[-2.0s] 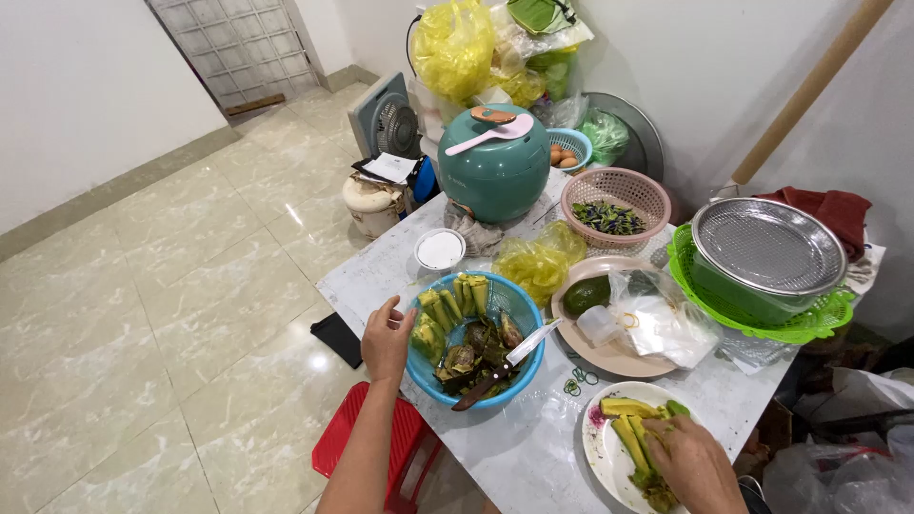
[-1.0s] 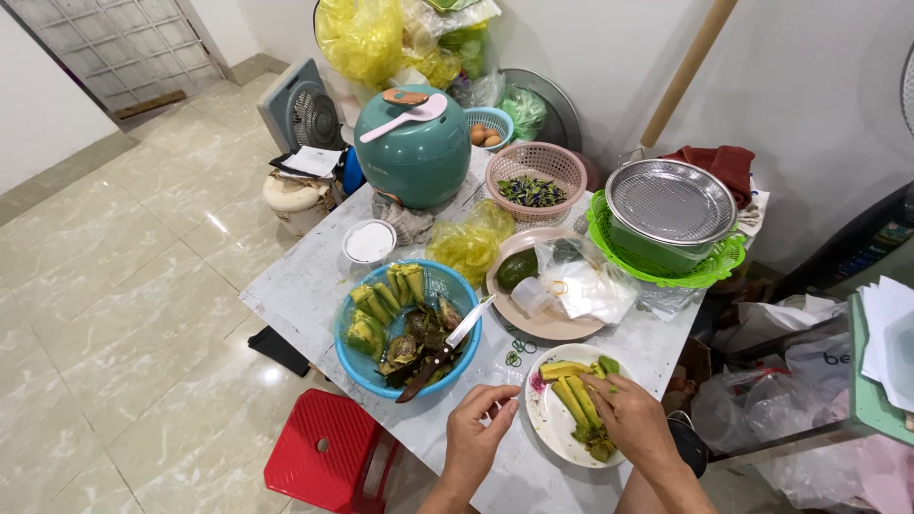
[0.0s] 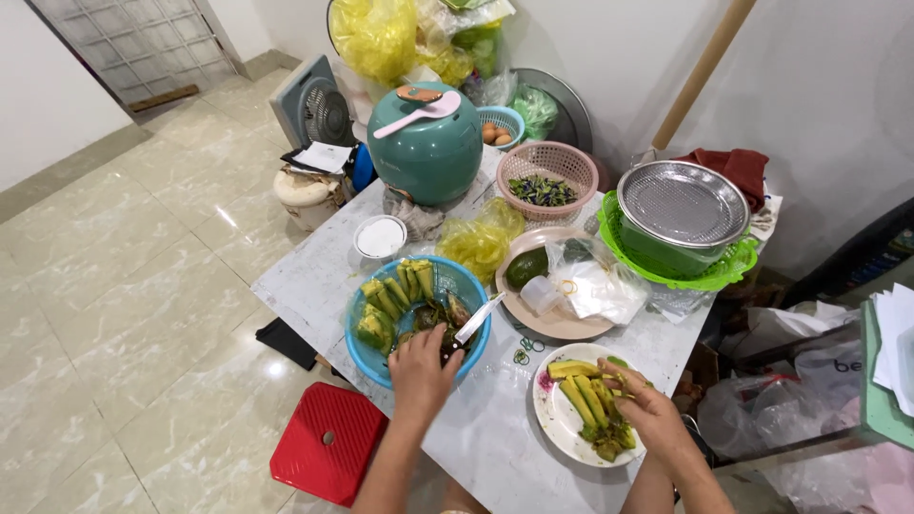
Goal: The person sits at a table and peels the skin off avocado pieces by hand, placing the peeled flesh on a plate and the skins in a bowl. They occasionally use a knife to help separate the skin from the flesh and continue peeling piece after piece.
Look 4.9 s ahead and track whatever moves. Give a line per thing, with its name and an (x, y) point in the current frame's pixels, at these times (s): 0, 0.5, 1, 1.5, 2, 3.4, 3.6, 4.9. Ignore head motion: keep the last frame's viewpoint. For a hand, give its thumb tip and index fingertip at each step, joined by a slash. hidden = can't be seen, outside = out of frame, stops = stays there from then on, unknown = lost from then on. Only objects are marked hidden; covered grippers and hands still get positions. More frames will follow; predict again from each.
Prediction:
knife with dark wooden handle: (463, 336) (502, 386) (567, 428) (548, 398) (582, 444) (560, 456) (561, 454) (570, 468)
left hand: (458, 351)/(441, 321) (489, 406)/(498, 397) (541, 452)/(553, 443) (520, 432)/(534, 426) (550, 469)/(564, 456) (523, 474)/(541, 495) (520, 474)/(539, 495) (538, 482)/(546, 508)
right hand: (620, 403)/(604, 366) (611, 414)/(595, 360) (615, 425)/(591, 368) (624, 428)/(596, 373) (628, 425)/(595, 369) (641, 422)/(625, 403) (635, 433)/(611, 408) (669, 438)/(651, 390)

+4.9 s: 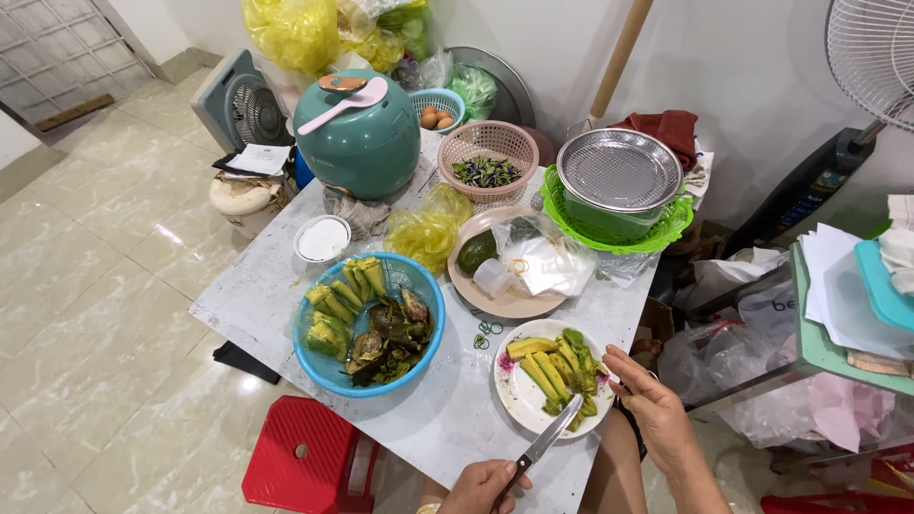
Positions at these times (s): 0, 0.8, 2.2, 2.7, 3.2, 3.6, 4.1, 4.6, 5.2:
knife with dark wooden handle: (540, 445) (495, 406) (334, 372) (371, 343) (370, 356) stops
left hand: (511, 464)/(522, 487) (469, 449)/(487, 453) (326, 426)/(342, 409) (367, 370)/(354, 354) (472, 394)/(460, 398) (478, 434)/(480, 405) (460, 447)/(462, 426) (464, 443)/(465, 436) (469, 446)/(466, 427)
right hand: (627, 404)/(607, 359) (631, 399)/(609, 356) (384, 368)/(381, 363) (520, 335)/(516, 310) (612, 375)/(609, 355) (620, 387)/(618, 369) (634, 386)/(634, 366) (637, 385)/(636, 368) (633, 382)/(629, 365)

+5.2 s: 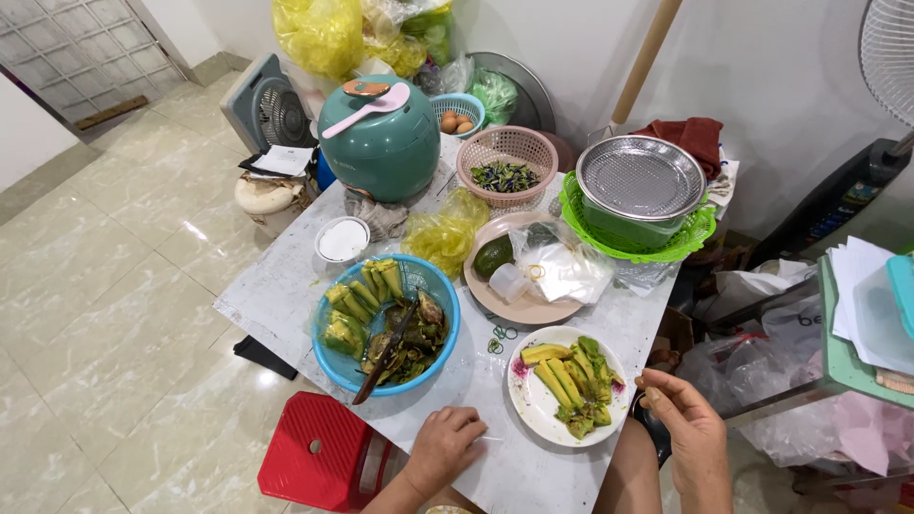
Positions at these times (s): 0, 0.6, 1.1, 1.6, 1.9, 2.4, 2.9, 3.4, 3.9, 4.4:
small clear plastic bag: (477, 397) (485, 419) (488, 417) (552, 448) (547, 446) (539, 418) (541, 410) (540, 408) (543, 408) (543, 418)
left hand: (482, 449)/(479, 430) (474, 433)/(477, 420) (475, 412)/(481, 399) (553, 438)/(536, 451) (543, 435)/(530, 438) (543, 441)/(524, 412) (540, 435)/(534, 398) (536, 436)/(533, 392) (542, 436)/(536, 392) (550, 452)/(552, 409)
right hand: (651, 392)/(647, 374) (642, 393)/(636, 378) (606, 389)/(602, 372) (581, 368)/(564, 343) (611, 376)/(581, 343) (596, 399)/(561, 355) (596, 405)/(563, 361) (578, 408)/(558, 361) (570, 408)/(557, 359) (598, 396)/(570, 352)

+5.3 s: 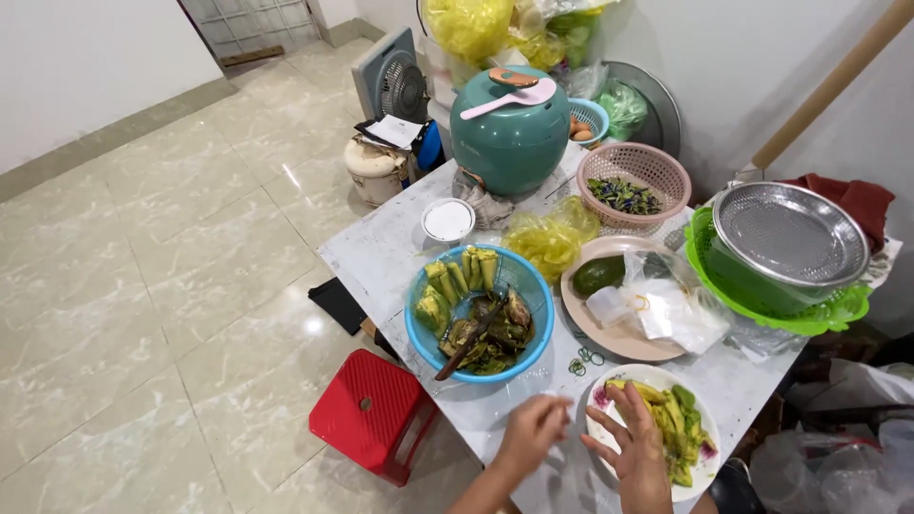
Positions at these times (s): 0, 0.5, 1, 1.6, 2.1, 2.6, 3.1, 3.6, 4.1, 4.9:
small clear plastic bag: (560, 423) (517, 408) (556, 432) (585, 447) (578, 449) (578, 468) (556, 458) (550, 451) (549, 441) (573, 435)
peeled avocado slice: (628, 387) (628, 387) (628, 387) (628, 387) (628, 387) (628, 387) (628, 387) (616, 389) (627, 371) (667, 394)
left hand: (557, 416)/(568, 406) (493, 439)/(500, 413) (544, 431)/(542, 424) (586, 468)/(587, 458) (581, 483)/(579, 414) (583, 513)/(595, 442) (572, 495)/(577, 445) (571, 483)/(566, 427) (568, 476)/(561, 421) (598, 468)/(589, 417)
right hand: (654, 424)/(629, 388) (667, 430)/(632, 396) (675, 449)/(634, 396) (639, 445)/(612, 390) (656, 437)/(633, 391) (649, 457)/(623, 394) (669, 409)/(669, 390) (611, 394)/(618, 372) (624, 383)/(630, 369) (674, 386)/(672, 375)

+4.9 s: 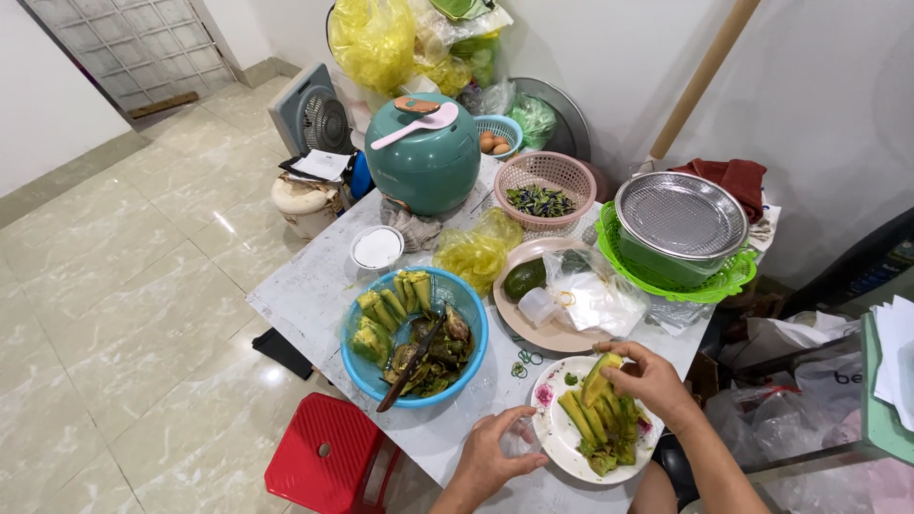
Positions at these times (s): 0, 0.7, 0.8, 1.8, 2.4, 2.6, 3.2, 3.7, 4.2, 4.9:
small clear plastic bag: (523, 435) (531, 430) (534, 426) (531, 415) (531, 419) (534, 410) (547, 412) (520, 397) (470, 403) (466, 401)
peeled avocado slice: (598, 378) (583, 397) (572, 395) (549, 393) (549, 409) (552, 410) (554, 418) (525, 397) (474, 408) (466, 405)
left hand: (547, 463)/(534, 415) (552, 457)/(535, 410) (556, 454)/(531, 408) (565, 436)/(528, 392) (562, 442)/(532, 403) (518, 402)/(533, 406) (527, 387)/(536, 398) (498, 383)/(508, 391) (437, 379)/(452, 386) (432, 381)/(449, 383)
right hand: (607, 369)/(604, 359) (594, 398)/(595, 382) (581, 400)/(587, 384) (555, 395)/(567, 381) (555, 413)/(568, 392) (560, 415)/(571, 392) (564, 430)/(568, 402) (611, 399)/(606, 370) (538, 372)/(538, 358) (527, 347)/(522, 342)

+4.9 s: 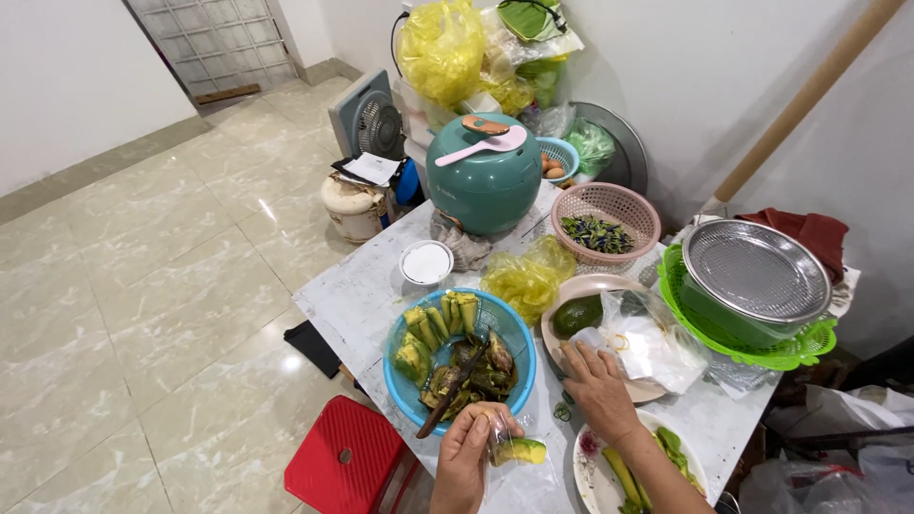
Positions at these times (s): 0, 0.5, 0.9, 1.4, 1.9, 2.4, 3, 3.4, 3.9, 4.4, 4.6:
small clear plastic bag: (516, 444) (511, 450) (528, 459) (537, 477) (542, 479) (520, 473) (506, 463) (529, 470) stops
peeled avocado slice: (520, 451) (516, 457) (534, 468) (543, 485) (547, 488) (526, 480) (512, 470) (534, 477) stops
left hand: (482, 417)/(499, 421) (479, 421)/(495, 430) (495, 429)/(508, 443) (505, 443)/(522, 453) (510, 445)/(527, 456) (488, 443)/(503, 452) (474, 436)/(492, 445) (496, 437)/(511, 451) stops
right hand: (575, 389)/(569, 382) (595, 402)/(594, 393) (602, 413)/(597, 403) (679, 498)/(663, 486) outside (616, 433)/(603, 445) (599, 404)/(596, 418) (656, 473)/(651, 466) (628, 443)/(619, 438) (612, 431)/(584, 415) (600, 425)/(582, 407)

